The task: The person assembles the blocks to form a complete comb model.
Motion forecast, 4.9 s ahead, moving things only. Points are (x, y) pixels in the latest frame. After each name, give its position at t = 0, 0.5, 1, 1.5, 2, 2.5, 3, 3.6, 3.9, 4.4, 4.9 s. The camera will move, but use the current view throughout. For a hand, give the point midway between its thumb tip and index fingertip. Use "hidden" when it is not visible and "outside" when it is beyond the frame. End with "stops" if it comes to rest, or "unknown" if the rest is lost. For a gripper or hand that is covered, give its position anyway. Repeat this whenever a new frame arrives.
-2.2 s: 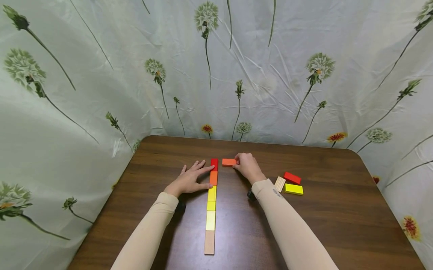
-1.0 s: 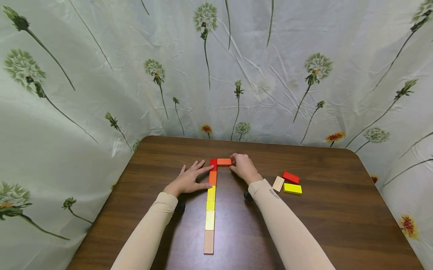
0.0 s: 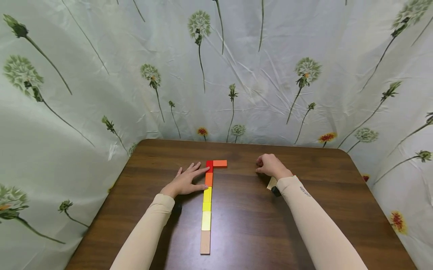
red block: (285, 178) (285, 178) (286, 177) (285, 176) (286, 175) (286, 174) (278, 167) (253, 168) (243, 171) (228, 174) (221, 174)
right hand: (255, 168) (279, 172) (290, 179) (289, 179) (290, 178) (290, 179) (282, 171) (258, 172) (246, 174) (231, 176) (224, 175)

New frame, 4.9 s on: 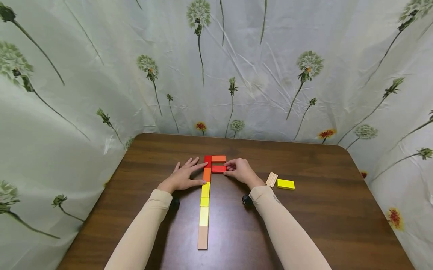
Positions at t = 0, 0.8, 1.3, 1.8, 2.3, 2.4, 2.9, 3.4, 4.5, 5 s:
right hand: (223, 171) (221, 170) (221, 171) (223, 171) (237, 171) (242, 170) (263, 170) (269, 174) stops

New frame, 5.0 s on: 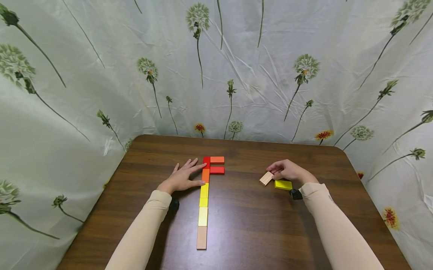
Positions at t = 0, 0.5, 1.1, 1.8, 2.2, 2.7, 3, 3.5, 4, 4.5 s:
natural wood block: (267, 178) (264, 176) (258, 177) (246, 179) (233, 182) (221, 182) (218, 182) stops
right hand: (269, 175) (267, 176) (262, 180) (250, 182) (237, 185) (225, 186) (222, 186) (219, 186) (219, 186) (224, 186)

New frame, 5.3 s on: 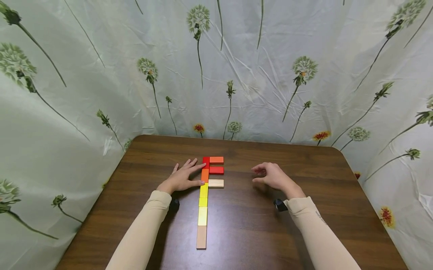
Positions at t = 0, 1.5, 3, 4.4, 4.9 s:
yellow block: hidden (283, 185) (240, 193) (217, 195) (217, 194)
right hand: (251, 177) (288, 188) (244, 196) (221, 198) (220, 198)

